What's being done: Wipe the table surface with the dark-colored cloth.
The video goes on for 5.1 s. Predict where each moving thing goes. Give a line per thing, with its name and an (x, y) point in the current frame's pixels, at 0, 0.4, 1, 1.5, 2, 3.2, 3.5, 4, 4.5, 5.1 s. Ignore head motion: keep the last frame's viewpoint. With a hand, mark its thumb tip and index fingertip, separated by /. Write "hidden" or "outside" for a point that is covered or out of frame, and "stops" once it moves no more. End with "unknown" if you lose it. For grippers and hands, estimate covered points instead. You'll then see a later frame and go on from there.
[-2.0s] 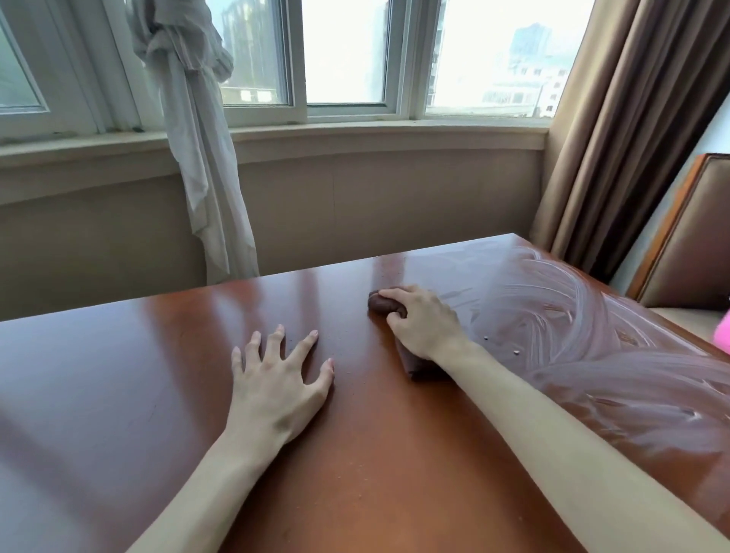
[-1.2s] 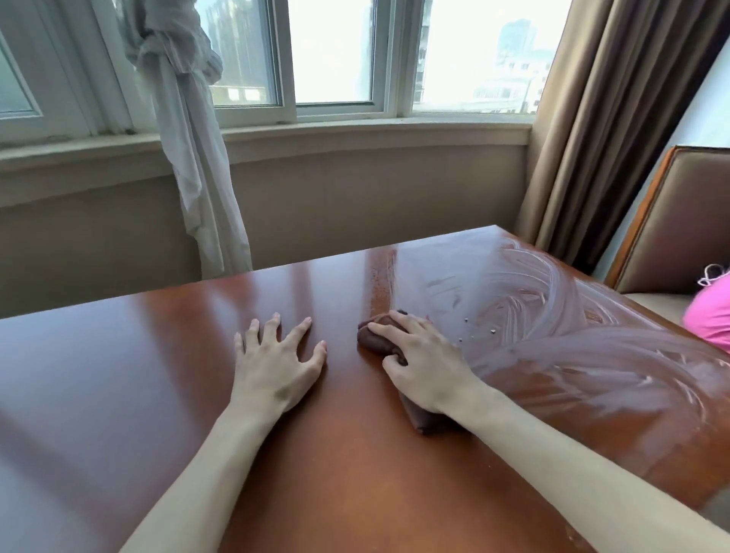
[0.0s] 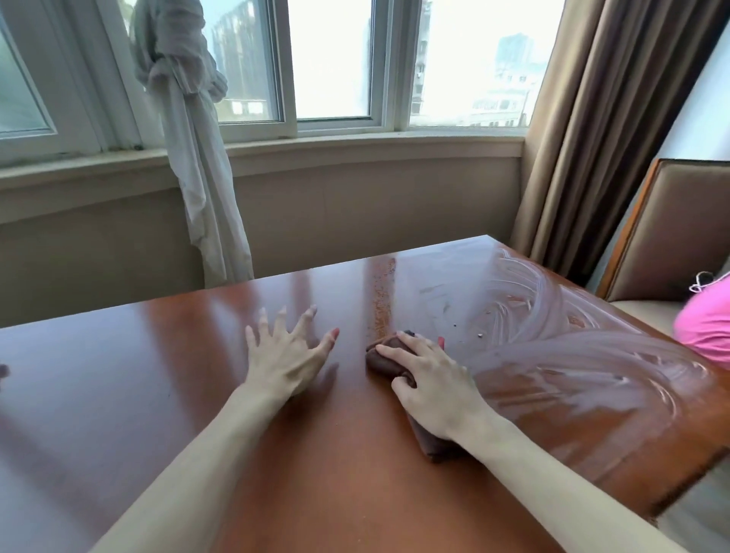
dark brown cloth: (417, 393) (397, 296) (407, 333) (407, 323) (400, 288) (407, 307) (446, 406) (401, 276) (450, 396) (411, 281)
left hand: (335, 332)/(314, 307) (353, 342)/(334, 315) stops
right hand: (396, 376)/(379, 343) (387, 282)/(378, 270) (391, 319)/(379, 299) (393, 305)/(382, 289) (392, 277)/(383, 265) (395, 294)/(383, 279) (427, 388)/(403, 352) (392, 264)/(383, 255) (438, 369)/(412, 344) (403, 269)/(395, 257)

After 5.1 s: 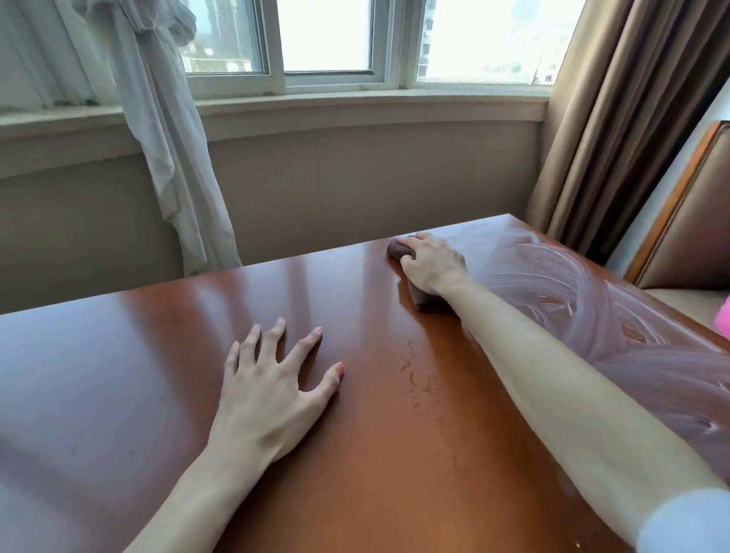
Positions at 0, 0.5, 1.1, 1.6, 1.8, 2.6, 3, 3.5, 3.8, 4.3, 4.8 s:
dark brown cloth: (417, 274) (534, 544) (567, 502) outside (565, 523) outside (596, 540) (559, 491) (546, 435) (487, 337) (460, 301)
left hand: (336, 367)/(316, 323) (395, 413)/(371, 362) outside/(390, 457) outside/(392, 458) outside/(393, 459) outside/(391, 457) outside/(393, 457) outside/(392, 459) outside/(393, 448) (379, 349)/(362, 313) (378, 349)/(361, 313)
right hand: (407, 259)/(397, 242) (505, 509)/(462, 430) (537, 468)/(498, 411) (567, 521)/(508, 459) (532, 491)/(494, 430) (581, 548)/(519, 483) (559, 501)/(510, 440) (525, 466)/(493, 412) (529, 408)/(507, 369) (468, 317)/(452, 290) (448, 282)/(430, 263)

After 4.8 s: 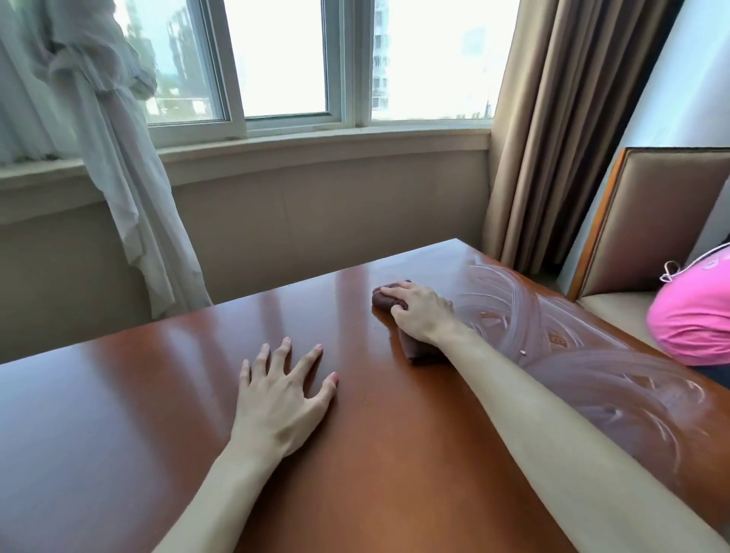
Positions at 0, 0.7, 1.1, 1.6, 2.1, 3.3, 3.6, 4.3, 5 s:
dark brown cloth: (411, 323) (405, 333) (382, 279) (428, 436) (399, 291) (408, 300) (403, 280) (421, 525) (384, 526)
left hand: (333, 375)/(318, 342) (333, 376)/(318, 341) (330, 377)/(317, 339) (332, 378)/(317, 347) (330, 380)/(318, 344) (332, 379)/(320, 343) (330, 377)/(318, 341) (307, 467)/(291, 418) (237, 550)/(226, 474)
right hand: (398, 307)/(382, 291) (387, 316)/(374, 298) (373, 268)/(361, 259) (402, 418)/(372, 382) (390, 280)/(376, 268) (398, 285)/(384, 274) (395, 269)/(384, 260) (392, 491)/(355, 451) (353, 496)/(314, 464)

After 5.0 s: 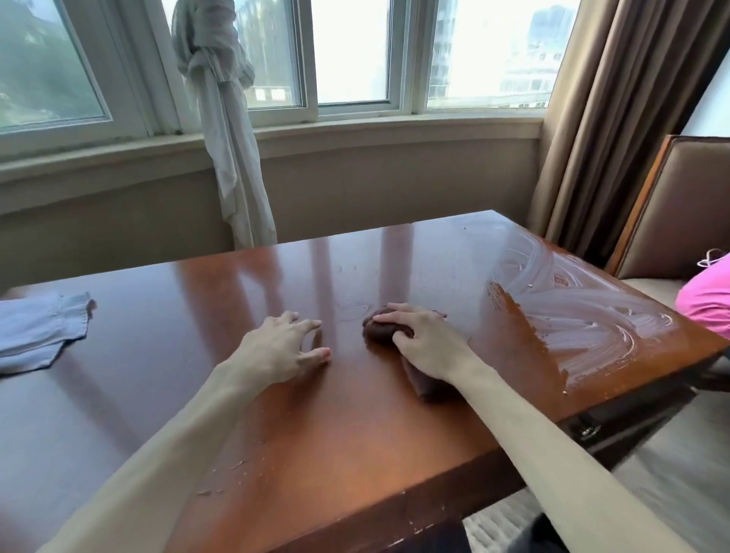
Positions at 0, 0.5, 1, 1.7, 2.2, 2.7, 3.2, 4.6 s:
dark brown cloth: (414, 351) (368, 383) (526, 363) (534, 352) (553, 389) (524, 363) (487, 395) (508, 351)
left hand: (330, 348)/(320, 320) (289, 367)/(296, 342) (445, 372)/(422, 334) (443, 378)/(422, 336) (445, 377)/(423, 337) (442, 377)/(420, 339) stops
right hand: (397, 332)/(374, 315) (344, 369)/(315, 348) (510, 341)/(488, 320) (521, 331)/(504, 312) (536, 363)/(512, 336) (506, 342)/(495, 313) (469, 368)/(459, 340) (486, 336)/(473, 306)

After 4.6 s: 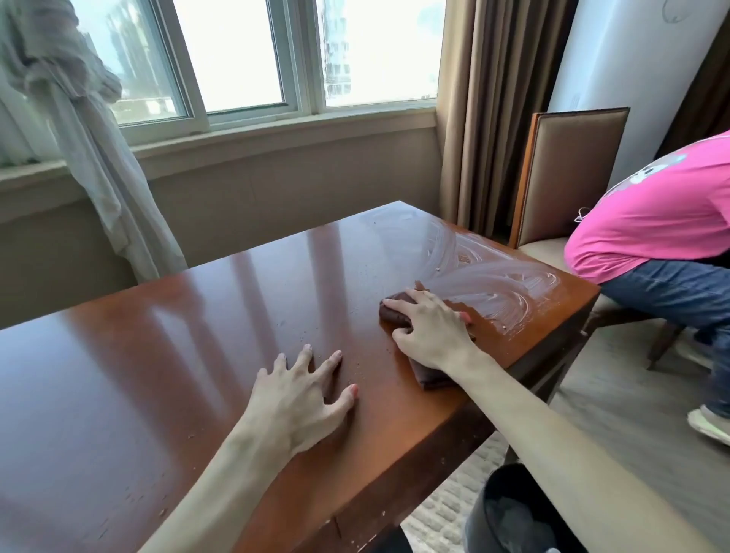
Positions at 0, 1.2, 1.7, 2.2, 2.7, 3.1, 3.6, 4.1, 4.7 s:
dark brown cloth: (422, 337) (386, 272) (380, 261) (365, 225) (395, 295) (384, 260) (376, 228) (407, 304) (382, 233)
left hand: (354, 384)/(340, 344) (325, 279)/(309, 264) (324, 278)/(310, 262) (324, 276)/(309, 258) (325, 280)/(309, 267) (324, 280)/(311, 264) (324, 276)/(310, 259) (324, 279)/(310, 266) (323, 276)/(310, 259)
right hand: (399, 328)/(383, 301) (373, 261)/(363, 248) (369, 246)/(358, 236) (359, 214)/(351, 210) (379, 281)/(365, 267) (375, 244)/(364, 237) (369, 218)/(361, 214) (392, 287)/(378, 274) (377, 218)/(368, 215)

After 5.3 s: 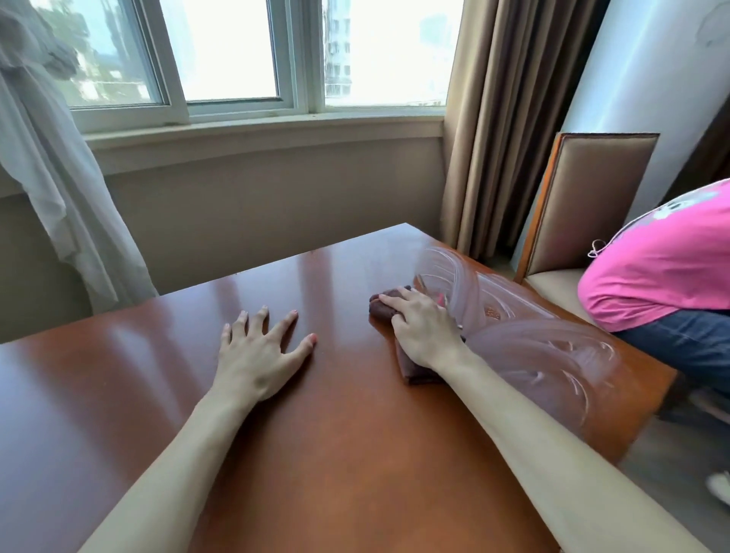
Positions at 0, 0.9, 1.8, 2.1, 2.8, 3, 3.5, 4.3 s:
dark brown cloth: (411, 334) (400, 257) (408, 323) (376, 265) (391, 293) (401, 327) (367, 273) (411, 307)
left hand: (312, 338)/(294, 312) (310, 336)/(294, 304) (359, 310)/(344, 289) (364, 306)/(346, 282) (364, 309)/(347, 287) (366, 310)/(347, 286) (362, 308)/(348, 286) (358, 309)/(346, 287)
right hand: (398, 314)/(381, 295) (396, 241)/(383, 237) (395, 301)/(375, 289) (369, 251)/(348, 245) (380, 276)/(363, 267) (384, 307)/(365, 293) (357, 257)/(344, 252) (397, 293)/(378, 279)

